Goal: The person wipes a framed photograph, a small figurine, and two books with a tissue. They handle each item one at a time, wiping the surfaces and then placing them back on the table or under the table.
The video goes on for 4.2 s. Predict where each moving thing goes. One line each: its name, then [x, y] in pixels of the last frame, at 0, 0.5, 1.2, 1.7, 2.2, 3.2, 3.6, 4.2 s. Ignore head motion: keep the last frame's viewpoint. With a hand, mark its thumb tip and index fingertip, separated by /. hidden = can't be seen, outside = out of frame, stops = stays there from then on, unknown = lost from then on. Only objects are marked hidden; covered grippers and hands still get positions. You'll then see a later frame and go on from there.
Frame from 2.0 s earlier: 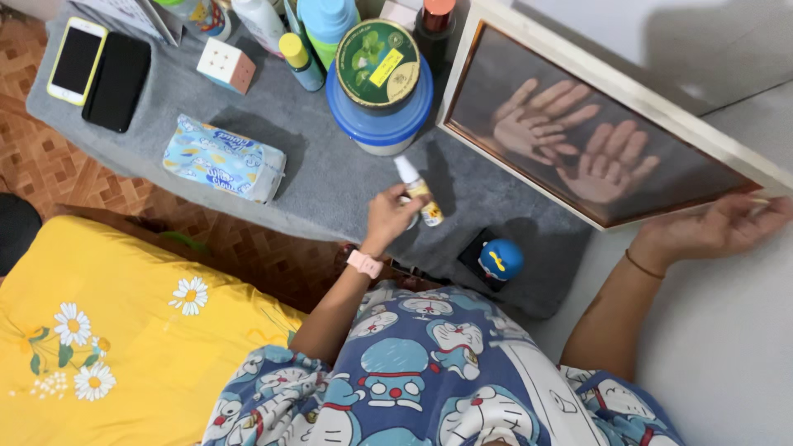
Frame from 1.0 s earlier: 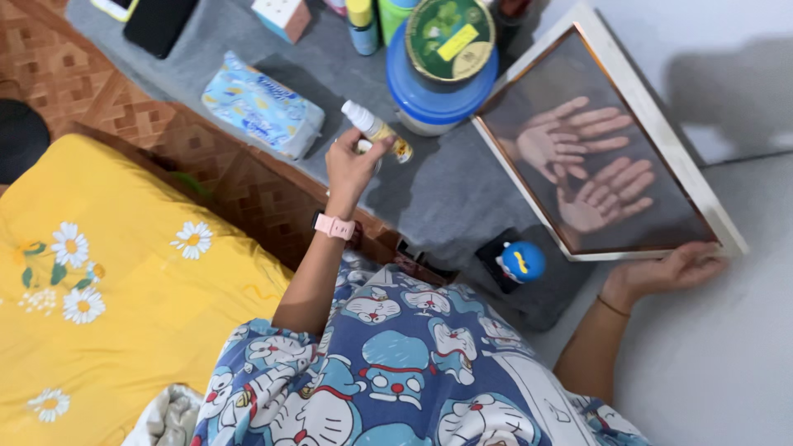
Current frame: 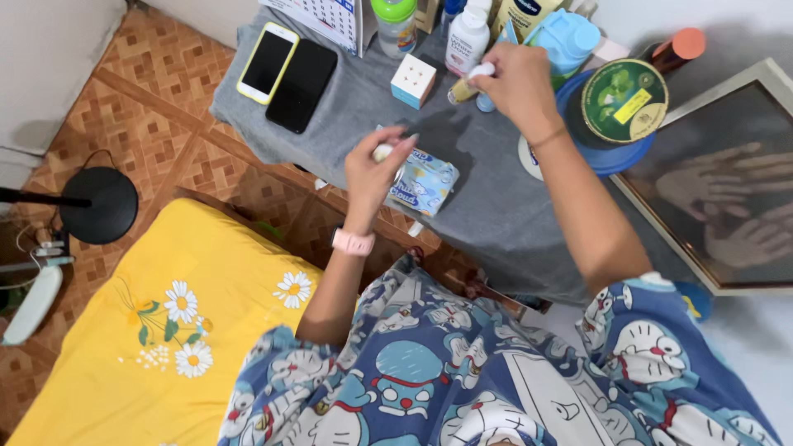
small yellow spray bottle with white cap: [468, 84] [429, 42] [418, 23] [417, 15] [417, 15] [417, 15] hidden hidden
small round jar with cream lid: [384, 154] [334, 168] hidden hidden [415, 106] [411, 48] [418, 55] [418, 55]
pastel puzzle cube: [413, 81] [413, 81] [413, 63] [410, 59] [414, 69] stops
blue tissue pack: [421, 181] [421, 181] [421, 181] [421, 181] [421, 181] [405, 172] [401, 176] [395, 171]
left hand: [412, 144]/[405, 130] [355, 152]/[356, 159] [420, 91]/[386, 68] [423, 86]/[379, 57] [410, 93]/[418, 90] [378, 173]/[376, 163] [385, 193]/[388, 176] [382, 192]/[386, 180]
right hand: [471, 80]/[484, 67] [425, 32]/[431, 10] [422, 20]/[427, 3] [417, 18]/outside [397, 125]/[415, 77] [411, 72]/[407, 49] [418, 199]/[408, 192] [409, 185]/[409, 165]

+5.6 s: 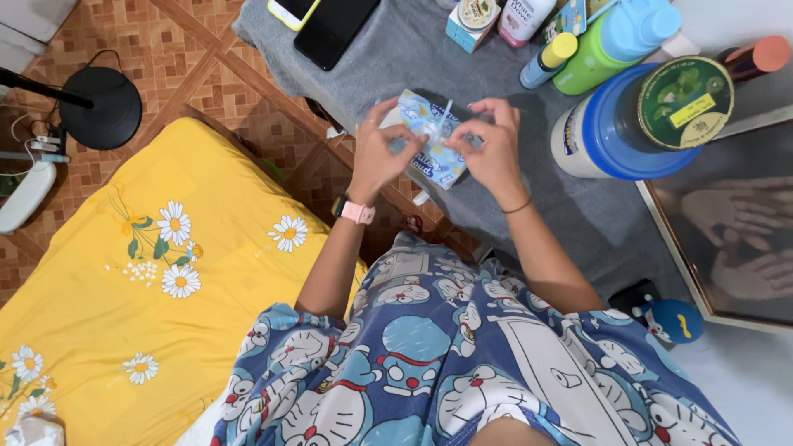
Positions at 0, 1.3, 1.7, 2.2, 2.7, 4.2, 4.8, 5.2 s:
blue tissue pack: [431, 139] [446, 141] [429, 148] [429, 148] hidden [449, 143] [440, 165] [431, 141]
white tissue: hidden [454, 129] [473, 102] [497, 106] [458, 135] [415, 162] [393, 173] [367, 140]
white tissue: hidden hidden hidden hidden [570, 95] [575, 129] [439, 92] [426, 132]
left hand: [422, 142]/[414, 145] [440, 135]/[441, 130] [450, 124]/[446, 80] [473, 121]/[477, 109] [403, 115]/[406, 98] [447, 129]/[449, 122] [421, 147]/[420, 138] [411, 153]/[419, 140]
right hand: [447, 145]/[455, 136] [462, 134]/[466, 132] [536, 83]/[540, 83] [507, 110]/[536, 73] [573, 108]/[557, 85] [574, 115]/[599, 100] [456, 138]/[445, 106] [454, 150]/[435, 142]

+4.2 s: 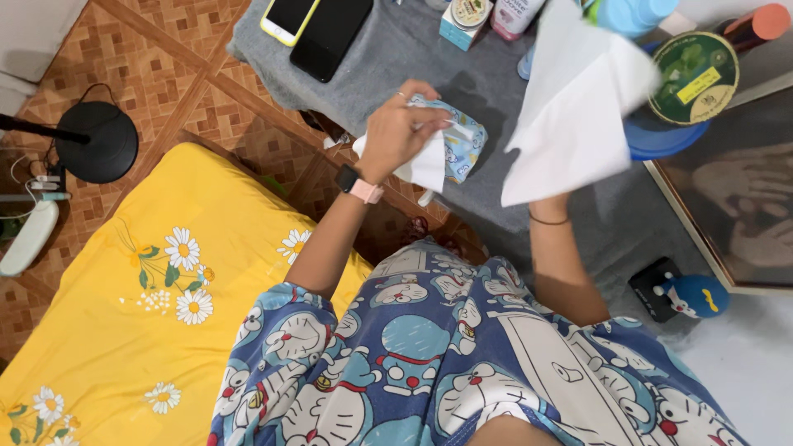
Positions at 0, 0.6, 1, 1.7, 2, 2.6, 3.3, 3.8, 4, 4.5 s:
blue tissue pack: [451, 139] [444, 161] [432, 138] [432, 124] [431, 69] [412, 32] stops
white tissue: [419, 161] [397, 174] [367, 143] [373, 136] [396, 93] [473, 101] outside outside outside outside
white tissue: [576, 111] [438, 89] [428, 130] [431, 109] [427, 70] [433, 62] [442, 52] stops
left hand: [447, 125]/[448, 118] [422, 145]/[420, 137] [412, 152]/[419, 139] [408, 121]/[425, 113] [404, 79]/[420, 67] [465, 37]/[465, 15] outside outside outside outside
right hand: [574, 98]/[597, 80] [457, 132]/[444, 102] [456, 145]/[436, 139] [438, 152]/[445, 116] [433, 114]/[440, 83] [477, 110]/[477, 87] outside outside outside outside

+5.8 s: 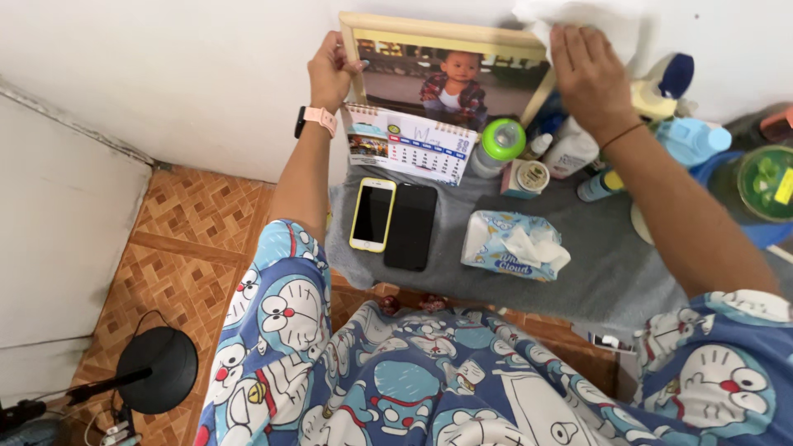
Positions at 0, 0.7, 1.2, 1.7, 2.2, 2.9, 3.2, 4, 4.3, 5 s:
white tissue: [576, 25] [643, 114] [549, 68] [415, 1] [346, 6] [368, 3] [420, 4] [599, 45] [604, 70] [701, 75]
left hand: [363, 63]/[354, 45] [370, 68]/[363, 49] [369, 63]/[362, 43] [373, 66]/[365, 45] [375, 69]/[366, 53] [381, 69]/[373, 46] [370, 68]/[364, 43] [375, 67]/[369, 47] [377, 68]/[368, 50] [341, 37]/[330, 20]
right hand: [564, 61]/[563, 30] [726, 96]/[692, 86] [566, 57]/[550, 43] [405, 50]/[381, 15] [356, 47]/[334, 31] [393, 42]/[365, 17] [432, 50]/[407, 17] [596, 64]/[602, 32] [614, 73]/[625, 48] [695, 84]/[731, 72]

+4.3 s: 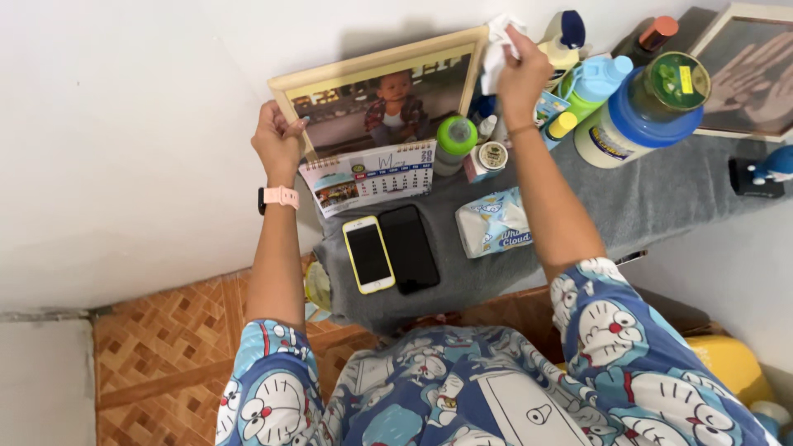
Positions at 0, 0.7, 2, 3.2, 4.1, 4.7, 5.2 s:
white tissue: [499, 47] [571, 23] [554, 30] [576, 67] [563, 30] [584, 21] [558, 38]
left hand: [304, 121]/[290, 108] [270, 107]/[254, 96] [532, 65]/[521, 50] [532, 66]/[534, 37] [520, 67]/[542, 17] [531, 63]/[551, 13] [528, 54]/[561, 4]
right hand: [508, 47]/[509, 24] [570, 32]/[591, 13] [580, 35]/[557, 28] [596, 79]/[588, 55] [555, 48]/[569, 16] [582, 29]/outside [562, 38]/[566, 17]

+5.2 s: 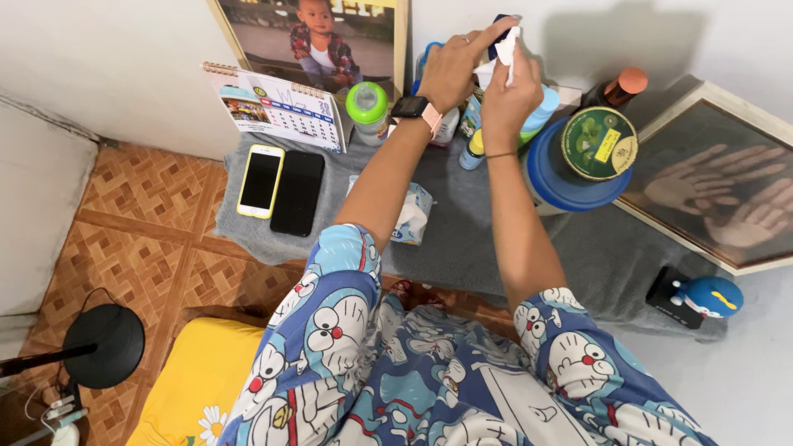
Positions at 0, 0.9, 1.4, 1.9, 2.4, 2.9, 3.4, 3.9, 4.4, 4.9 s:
white tissue: [501, 56] [564, 73] [438, 101] [454, 120] [724, 99] [705, 76] [649, 103] [710, 80] outside [683, 160]
dark bottle with orange cap: [616, 90] [616, 90] [616, 90] [616, 90] [616, 90] [637, 105] [625, 117] [659, 102] [650, 134] [616, 188]
left hand: [473, 63]/[512, 17] [433, 49]/[431, 16] [424, 118]/[414, 79] [435, 119]/[431, 72] [486, 123]/[504, 81] [614, 104]/[644, 77] [617, 126]/[625, 94] [666, 116]/[672, 89] [672, 79]/[696, 66] [643, 202]/[633, 162]
right hand: [506, 58]/[517, 35] [563, 75]/[589, 58] [444, 126]/[433, 103] [472, 147]/[456, 118] [747, 109]/[762, 78] [707, 83]/[715, 63] [667, 99]/[654, 89] [725, 84]/[718, 72] outside [692, 153]/[688, 154]

